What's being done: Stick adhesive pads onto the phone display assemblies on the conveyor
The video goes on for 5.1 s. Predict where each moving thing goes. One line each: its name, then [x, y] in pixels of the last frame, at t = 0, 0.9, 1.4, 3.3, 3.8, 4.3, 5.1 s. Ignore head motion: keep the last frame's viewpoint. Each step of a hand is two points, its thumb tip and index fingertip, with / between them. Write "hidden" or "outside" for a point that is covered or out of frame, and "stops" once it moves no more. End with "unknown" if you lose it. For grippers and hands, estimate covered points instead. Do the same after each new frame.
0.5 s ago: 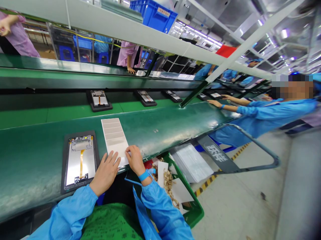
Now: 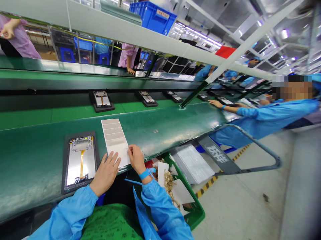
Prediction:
flat white battery with black top edge: hidden hidden hidden hidden outside outside [105, 172]
thin grey adhesive pad: [117, 142] [77, 149] [77, 148] hidden hidden hidden hidden
left hand: [118, 168]/[122, 159] [68, 164]/[76, 155] [71, 160]/[79, 152] [64, 152]/[64, 148] unknown
right hand: [130, 150]/[129, 148] [81, 145]/[80, 145] [82, 145]/[80, 145] unknown

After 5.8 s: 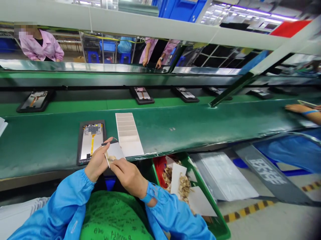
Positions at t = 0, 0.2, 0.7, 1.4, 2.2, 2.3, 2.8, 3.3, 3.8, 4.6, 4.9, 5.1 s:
flat white battery with black top edge: [114, 153] [113, 153] [131, 169] [111, 156] [86, 151] [79, 153] [78, 150] [93, 143] stops
tan tape backing strips: [111, 159] [110, 160] [152, 147] hidden hidden hidden hidden hidden hidden hidden hidden hidden
left hand: [111, 143]/[112, 137] [112, 143]/[112, 137] [125, 152]/[134, 152] [99, 148]/[102, 142] [76, 150]/[79, 145] [70, 150]/[72, 148] [71, 146]/[73, 144] [87, 140]/[87, 138] [87, 140]/[87, 137] [87, 140]/[87, 137] [87, 141]/[87, 139] [86, 142]/[85, 140]
right hand: [114, 169]/[107, 165] [114, 169]/[110, 169] [159, 155]/[158, 155] [115, 160]/[111, 148] [95, 144]/[90, 143] [93, 143]/[90, 142] [93, 142]/[95, 144] [110, 138]/[108, 136] [104, 150]/[100, 144] [102, 151]/[98, 142] [102, 150]/[97, 146] [101, 150]/[97, 146]

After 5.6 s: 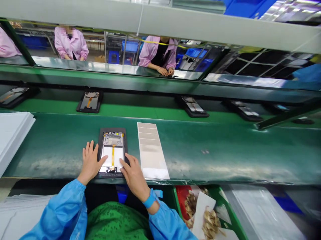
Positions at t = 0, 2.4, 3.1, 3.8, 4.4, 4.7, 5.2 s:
black-framed display assembly with orange flex cable: [112, 153] [104, 142] [104, 147] stops
black-framed display assembly with orange flex cable: [90, 101] [90, 101] [90, 101] [141, 103] [139, 107] stops
left hand: [105, 155]/[99, 145] [99, 134]/[97, 133] [149, 177]/[157, 171] [142, 115]/[146, 111] [144, 176]/[156, 173] [145, 175]/[154, 171] [144, 176]/[154, 171]
right hand: [124, 169]/[119, 160] [150, 178]/[143, 172] [164, 170]/[160, 165] [170, 174]/[166, 167] [162, 169]/[159, 164] [162, 168]/[159, 165] [163, 169]/[159, 168]

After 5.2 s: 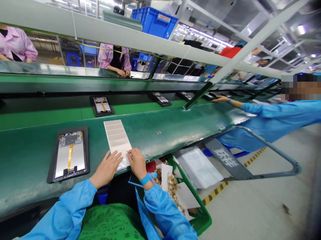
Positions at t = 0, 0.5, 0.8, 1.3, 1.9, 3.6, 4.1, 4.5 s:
thin grey adhesive pad: [119, 142] [119, 142] [125, 150] [69, 146] [68, 145] hidden hidden hidden
right hand: [131, 155]/[129, 155] [129, 153]/[127, 152] [129, 147]/[128, 148] [73, 141]/[73, 143] [73, 141]/[73, 143] unknown

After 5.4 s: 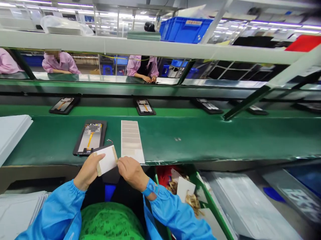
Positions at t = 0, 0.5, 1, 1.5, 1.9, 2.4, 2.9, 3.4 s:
flat white battery with black top edge: [106, 159] [108, 156] [112, 166] [127, 165] [94, 156] [67, 141] [85, 135] [87, 134]
tan tape backing strips: [115, 155] [102, 163] [116, 158] hidden hidden hidden hidden hidden
left hand: [106, 155]/[107, 149] [107, 148]/[110, 143] [108, 150]/[119, 150] [127, 159]/[128, 152] [92, 156]/[93, 149] [65, 141]/[67, 139] [86, 136]/[86, 133] [87, 135]/[87, 132]
right hand: [121, 163]/[119, 165] [110, 172]/[104, 171] [128, 160]/[126, 161] [141, 181]/[144, 168] [102, 164]/[99, 151] [90, 134]/[90, 135] [103, 127]/[101, 128] [102, 136]/[99, 136]

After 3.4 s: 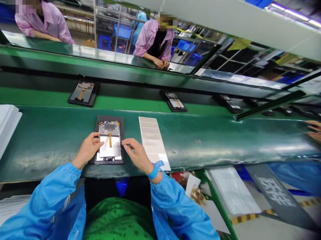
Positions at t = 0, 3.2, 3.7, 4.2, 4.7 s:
black-framed display assembly with orange flex cable: [83, 93] hidden [110, 93] [118, 149] [118, 149]
flat white battery with black top edge: [110, 145] [142, 98] stops
right hand: [127, 145]/[122, 145] [156, 154]/[152, 145] [171, 150]/[167, 144] [163, 161]/[160, 157] [162, 162]/[158, 156]

